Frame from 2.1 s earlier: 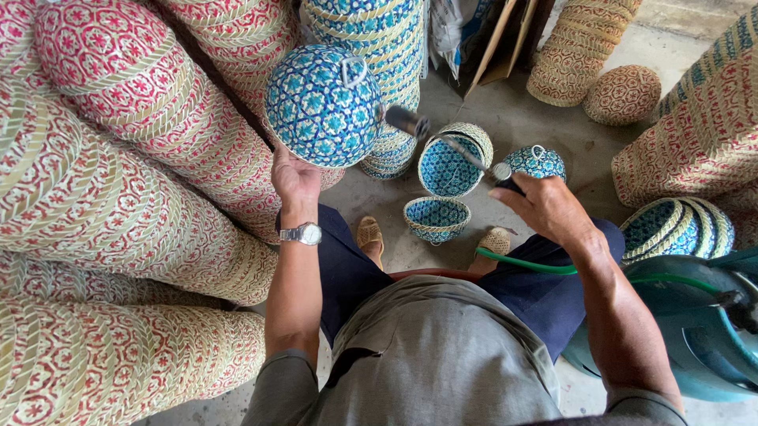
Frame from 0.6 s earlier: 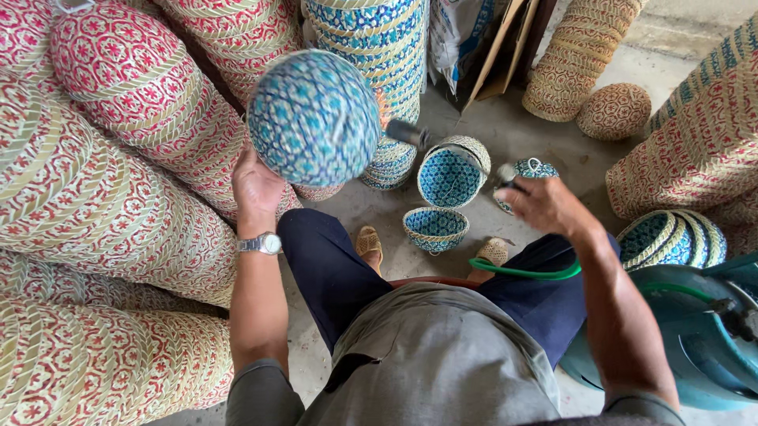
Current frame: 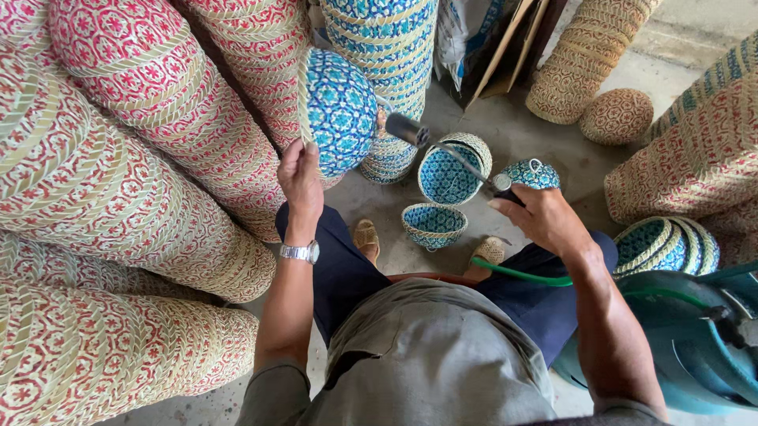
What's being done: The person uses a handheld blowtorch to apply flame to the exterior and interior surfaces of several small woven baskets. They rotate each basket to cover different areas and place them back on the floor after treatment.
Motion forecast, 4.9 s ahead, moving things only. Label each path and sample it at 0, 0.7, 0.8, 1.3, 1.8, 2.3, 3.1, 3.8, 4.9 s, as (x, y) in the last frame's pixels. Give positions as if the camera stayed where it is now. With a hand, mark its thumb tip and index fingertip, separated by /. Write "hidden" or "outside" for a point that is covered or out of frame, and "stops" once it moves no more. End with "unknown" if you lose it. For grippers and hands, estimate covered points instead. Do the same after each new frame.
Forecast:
gas blowtorch with green hose: (467, 163) (465, 136) (467, 127) (423, 109) (493, 96) (462, 116) (430, 172) (435, 188) (439, 190)
blue woven basket with loop handle: (336, 112) (299, 103) (302, 105) (353, 131) (411, 153) (435, 207) (364, 112) (325, 113) (329, 120)
left hand: (313, 147)/(315, 139) (327, 177)/(332, 167) (328, 181)/(334, 170) (358, 200)/(364, 191) (430, 225)/(436, 208) (396, 165)/(398, 152) (342, 169)/(325, 149) (331, 172)/(311, 157) (329, 177)/(310, 164)
right hand: (489, 204)/(515, 201) (497, 178)/(518, 174) (500, 171)/(517, 170) (460, 151)/(484, 144) (464, 160)/(485, 162) (477, 175)/(494, 167) (458, 210)/(475, 212) (464, 224)/(478, 224) (470, 232)/(480, 232)

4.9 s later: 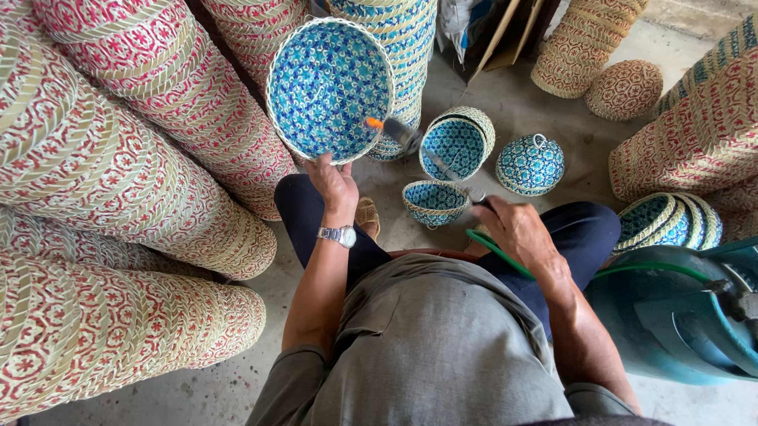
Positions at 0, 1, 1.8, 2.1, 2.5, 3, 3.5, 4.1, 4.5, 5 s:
gas blowtorch with green hose: (445, 168) (410, 152) (487, 148) (489, 132) (459, 122) (503, 80) (500, 75) (451, 159) (507, 96) (521, 88)
blue woven basket with loop handle: (329, 91) (381, 105) (362, 109) (354, 109) (366, 121) (419, 145) (415, 136) (320, 97) (290, 95) (291, 169)
left hand: (330, 153)/(310, 139) (345, 150)/(344, 140) (314, 129)/(321, 133) (298, 107)/(300, 118) (312, 110)/(314, 123) (365, 165)/(370, 158) (423, 205)/(423, 198) (277, 127)/(287, 105) (249, 126)/(255, 105) (258, 203)/(269, 189)
right hand: (476, 213)/(487, 213) (448, 189)/(464, 191) (517, 195)/(524, 215) (520, 174)/(526, 202) (495, 169)/(505, 191) (472, 153)/(503, 157) (483, 138)/(494, 152) (487, 192)/(496, 197) (522, 149)/(523, 171) (529, 139)/(529, 162)

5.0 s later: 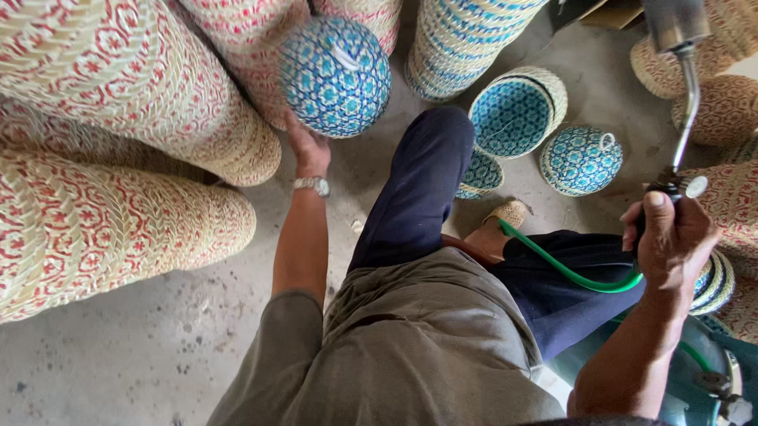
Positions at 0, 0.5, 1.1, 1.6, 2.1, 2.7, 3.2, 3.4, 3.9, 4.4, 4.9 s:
gas blowtorch with green hose: (690, 118) (691, 108) (713, 209) (740, 217) (736, 150) (688, 144) (703, 143) (747, 97) (669, 58) (709, 82) (725, 87)
blue woven basket with loop handle: (334, 78) (397, 120) (365, 117) (351, 127) (350, 116) (343, 133) (365, 105) stops
left hand: (286, 110)/(302, 96) (368, 195)/(352, 179) (398, 136)/(378, 113) (396, 156)/(372, 142) (377, 129)/(373, 125) (335, 151)/(329, 161) (379, 148)/(374, 140) (379, 221)/(376, 217) (451, 215)/(446, 207) (448, 217)/(440, 205) (414, 209)/(396, 199)
right hand: (659, 189)/(637, 210) (658, 177)/(631, 203) (743, 200)/(703, 208) outside/(733, 220) (712, 154)/(688, 164) (672, 149)/(655, 162) (684, 149)/(661, 165) (694, 132)/(664, 142) (615, 110)/(604, 112) (646, 133)/(636, 143) (656, 132)/(638, 144)

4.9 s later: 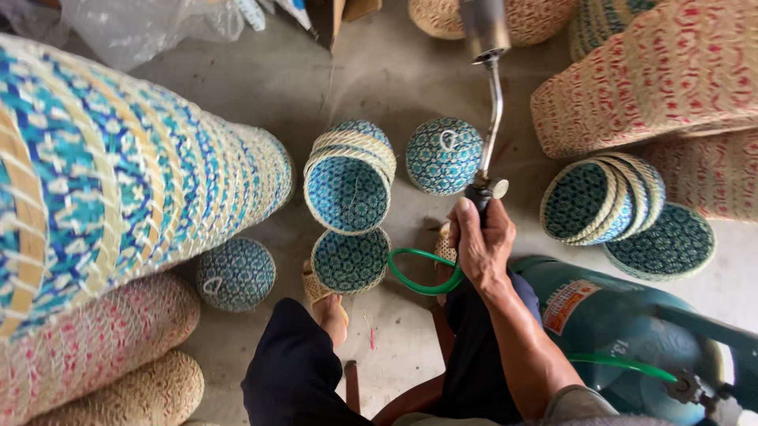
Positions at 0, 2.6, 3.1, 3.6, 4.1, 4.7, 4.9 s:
gas blowtorch with green hose: (495, 118) (509, 157) (489, 145) (444, 143) (374, 298) (362, 337) (344, 368)
blue woven basket with loop handle: (351, 258) (351, 258) (354, 244) (343, 261) (232, 269) (149, 368) (126, 361)
left hand: (351, 310)/(333, 305) (236, 182)/(187, 165) (362, 277)/(362, 256) (348, 275)/(337, 262) (150, 312)/(181, 324) outside outside/(65, 421)
right hand: (464, 198)/(459, 211) (474, 226)/(474, 234) (461, 217)/(468, 226) (442, 215)/(448, 224) (431, 341)/(448, 345) (427, 383)/(441, 384) (420, 401)/(437, 399)

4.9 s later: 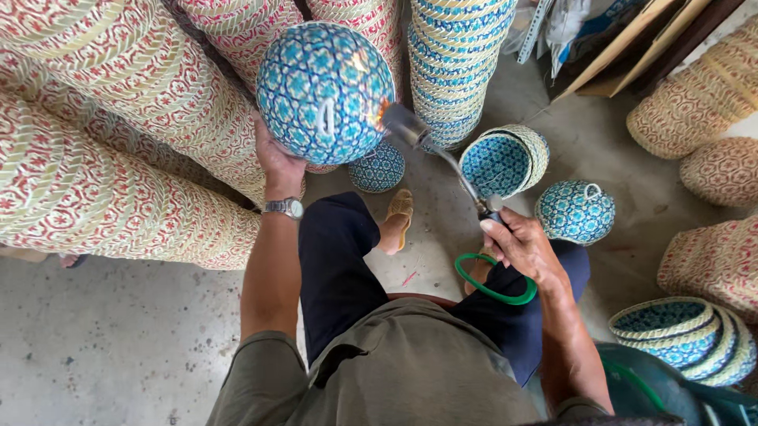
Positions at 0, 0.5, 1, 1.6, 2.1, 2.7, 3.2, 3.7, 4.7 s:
gas blowtorch with green hose: (455, 169) (451, 171) (475, 163) (486, 133) (472, 128) (463, 151) (441, 177) (478, 147) (464, 135)
blue woven basket with loop handle: (324, 93) (326, 76) (334, 80) (349, 99) (354, 111) (353, 107) (353, 95) (343, 91) (313, 82)
left hand: (253, 113)/(279, 93) (262, 107)/(287, 85) (257, 75)/(281, 67) (289, 71)/(294, 97) (319, 91)/(317, 117) (311, 103)/(323, 109) (313, 110)/(324, 97) (288, 107)/(298, 96) (338, 147)/(344, 136)
right hand: (486, 225)/(492, 241) (480, 228)/(486, 244) (496, 222)/(498, 237) (509, 189)/(516, 211) (491, 181)/(502, 195) (487, 199)/(496, 201) (474, 216)/(484, 213) (498, 196)/(506, 198) (490, 182)/(506, 188)

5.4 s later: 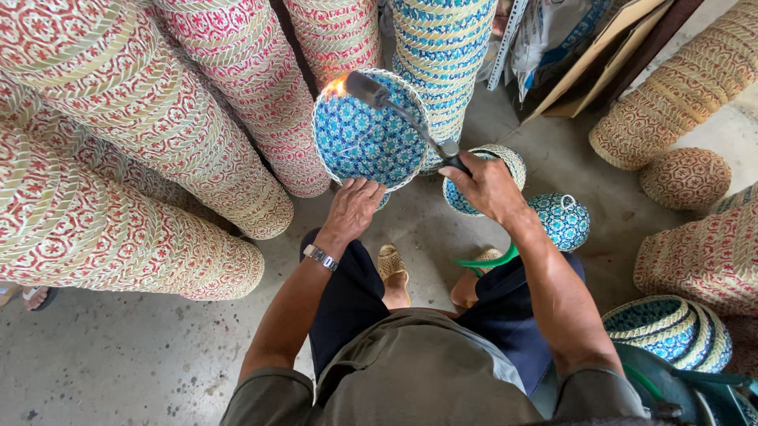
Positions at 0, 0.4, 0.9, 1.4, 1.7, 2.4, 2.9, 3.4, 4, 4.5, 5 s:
gas blowtorch with green hose: (420, 128) (484, 113) (462, 140) (411, 192) (407, 187) (423, 171) (419, 176) (476, 180) (470, 159) (445, 192) (483, 170)
blue woven basket with loop handle: (370, 130) (399, 154) (439, 236) (382, 160) (341, 135) (317, 127) (371, 140) (374, 130) (395, 144) (402, 146) (391, 152)
left hand: (372, 198)/(381, 188) (431, 216)/(434, 200) (395, 205)/(388, 214) (354, 202)/(349, 194) (333, 187)/(323, 174) (322, 184)/(305, 175) (351, 183)/(345, 173) (335, 153)/(336, 145) (351, 155)/(355, 151) (358, 155)/(361, 148) (342, 164)/(350, 165)
right hand: (445, 172)/(460, 172) (451, 175)/(469, 182) (472, 200)/(489, 194) (446, 216)/(454, 214) (434, 220)/(443, 213) (448, 218)/(455, 217) (443, 213)/(453, 207) (496, 228)/(499, 245) (486, 205)/(491, 219) (461, 223)/(464, 221) (496, 215)/(498, 234)

